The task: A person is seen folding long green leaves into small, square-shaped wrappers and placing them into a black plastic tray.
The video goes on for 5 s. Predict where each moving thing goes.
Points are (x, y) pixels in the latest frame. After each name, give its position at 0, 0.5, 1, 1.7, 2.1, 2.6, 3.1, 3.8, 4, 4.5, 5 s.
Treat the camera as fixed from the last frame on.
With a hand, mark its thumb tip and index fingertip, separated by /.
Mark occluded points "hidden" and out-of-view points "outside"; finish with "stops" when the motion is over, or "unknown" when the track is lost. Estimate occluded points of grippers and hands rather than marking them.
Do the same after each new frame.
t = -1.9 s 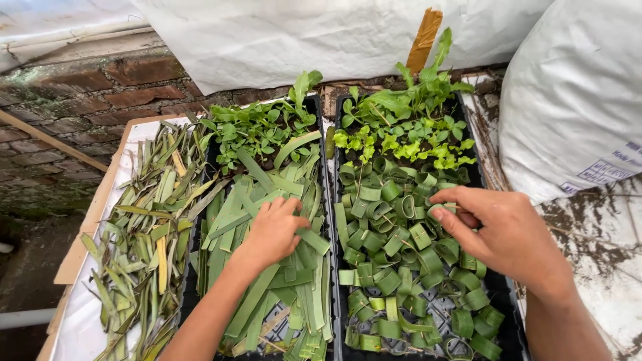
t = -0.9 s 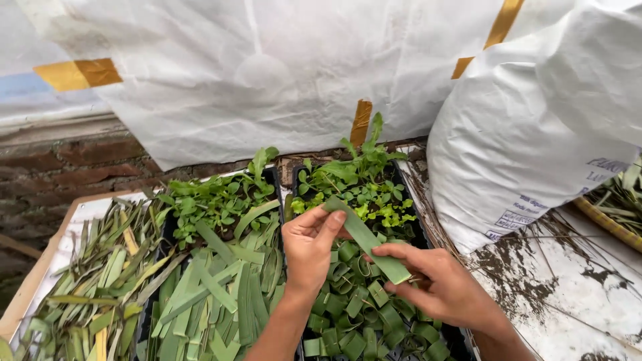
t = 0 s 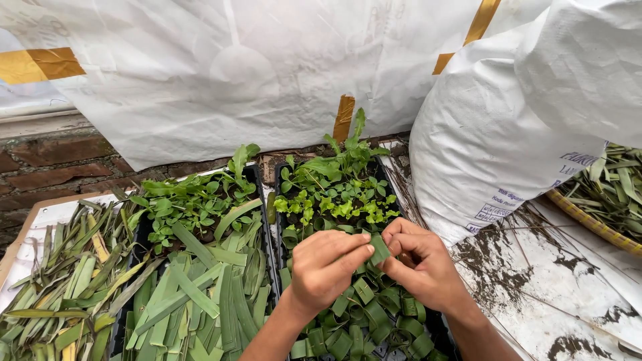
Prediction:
green leaf strip: (378, 249) (380, 260) (387, 244) (379, 241) (377, 245) (367, 239) (370, 240) (370, 245) (366, 239) (366, 232) (370, 244)
left hand: (364, 251)/(371, 249) (369, 264)/(371, 262) (382, 261)/(382, 253) (376, 254)/(387, 243) (378, 255)/(386, 254) (367, 248)/(371, 243) (374, 251)/(376, 255) (370, 254)/(375, 246) (366, 248)/(371, 238) (364, 245)/(370, 235) (364, 253)/(376, 249)
right hand: (373, 259)/(385, 271) (394, 259)/(369, 268) (394, 252)/(387, 248) (384, 257)/(392, 244) (383, 263)/(388, 249) (389, 260)/(388, 254) (385, 258)/(385, 257) (379, 254)/(381, 260) (378, 253)/(372, 242) (381, 246)/(374, 241) (381, 251)/(377, 248)

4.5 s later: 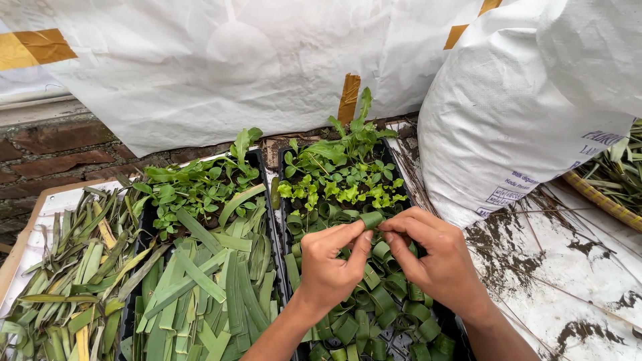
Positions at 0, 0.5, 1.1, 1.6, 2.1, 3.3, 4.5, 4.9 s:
green leaf strip: (371, 220) (375, 232) (376, 231) (374, 223) (365, 216) (365, 219) stops
thin brown stick: hidden hidden hidden hidden hidden hidden (379, 223) (470, 231)
left hand: (369, 233)/(375, 223) (369, 241)/(381, 237) (372, 240)/(382, 228) (370, 236)/(374, 234) (365, 228)/(368, 240) (358, 229)/(371, 229) (359, 226)/(371, 226) (364, 231)/(371, 231)
right hand: (386, 234)/(379, 228) (387, 239)/(383, 235) (383, 242)/(379, 239) (386, 234)/(386, 226) (379, 225)/(379, 221) (379, 221)/(382, 244) (382, 219)/(378, 233) (385, 225)/(384, 230)

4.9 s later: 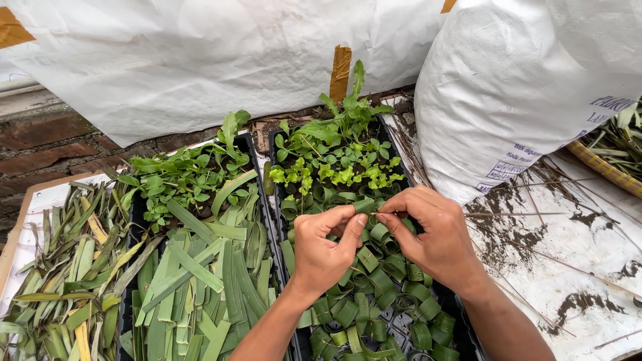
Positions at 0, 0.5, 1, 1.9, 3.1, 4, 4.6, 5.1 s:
green leaf strip: (364, 207) (366, 209) (364, 209) (360, 206) (363, 216) (365, 231) (359, 209) hidden
thin brown stick: (471, 214) (465, 204) hidden hidden hidden (451, 196) (425, 201) (404, 205)
left hand: (359, 217)/(367, 218) (361, 218)/(368, 223) (360, 219)/(367, 230) (355, 212)/(361, 218) (347, 228)/(370, 225) (363, 224)/(368, 231) (341, 220)/(363, 220) (360, 222)/(359, 205)
right hand: (381, 210)/(381, 215) (381, 211)/(381, 222) (377, 211)/(376, 219) (374, 210)/(376, 221) (380, 222)/(391, 247) (381, 219)/(380, 218) (380, 209)/(384, 236) (407, 201)/(401, 205)

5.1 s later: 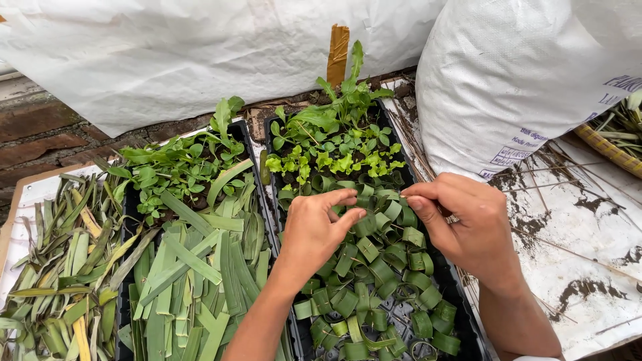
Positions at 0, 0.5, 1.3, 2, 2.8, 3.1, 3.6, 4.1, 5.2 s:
green leaf strip: hidden hidden (210, 265) (236, 208) (358, 201) (360, 204) (359, 205) (366, 199) (369, 191)
thin brown stick: (404, 197) (402, 189) (396, 198) (388, 199) (380, 199) (378, 200) (373, 196) (392, 189) (406, 188)
left hand: (357, 213)/(357, 196) (239, 180)/(241, 167) (205, 257)/(209, 241) (240, 215)/(240, 218) (343, 191)/(362, 189) (347, 191)/(363, 191) (344, 190)/(361, 191) (350, 194)/(363, 193) (367, 205)/(367, 197)
right hand: (408, 193)/(401, 197) (419, 200)/(409, 171) (403, 205)/(402, 202) (382, 228)/(380, 216) (364, 209)/(373, 215) (366, 211)/(374, 222) (368, 205)/(374, 215) (372, 203)/(384, 173) (377, 206)/(394, 185)

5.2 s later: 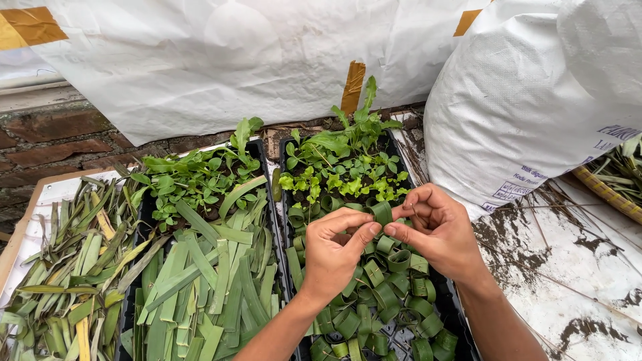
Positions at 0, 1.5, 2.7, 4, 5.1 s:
left hand: (380, 226)/(379, 219) (370, 212)/(376, 224) (388, 237)/(388, 226) (389, 238)/(391, 225) (381, 240)/(383, 205)
right hand: (388, 228)/(405, 210) (378, 232)/(377, 220) (383, 241)/(390, 242) (392, 237)/(390, 232) (386, 231)/(388, 215)

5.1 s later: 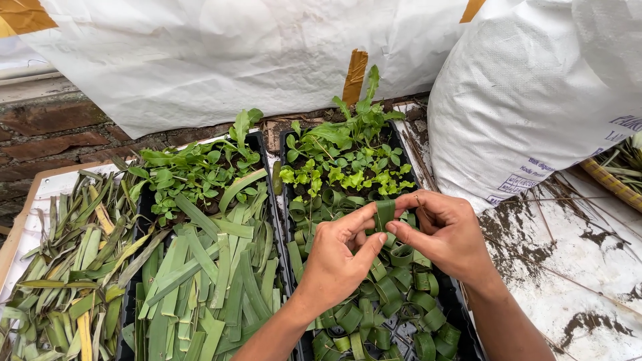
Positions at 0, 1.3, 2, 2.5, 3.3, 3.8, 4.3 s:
left hand: (384, 235)/(387, 199) (381, 227)/(365, 219) (385, 229)/(389, 224) (385, 225)/(385, 229) (378, 220)/(383, 226) (381, 229)/(386, 233) (396, 235)/(392, 244)
right hand: (389, 226)/(391, 210) (392, 218)/(390, 211) (397, 219)/(390, 200) (396, 219)/(393, 200) (392, 222)/(396, 204) (387, 235)/(392, 232) (391, 230)/(401, 237)

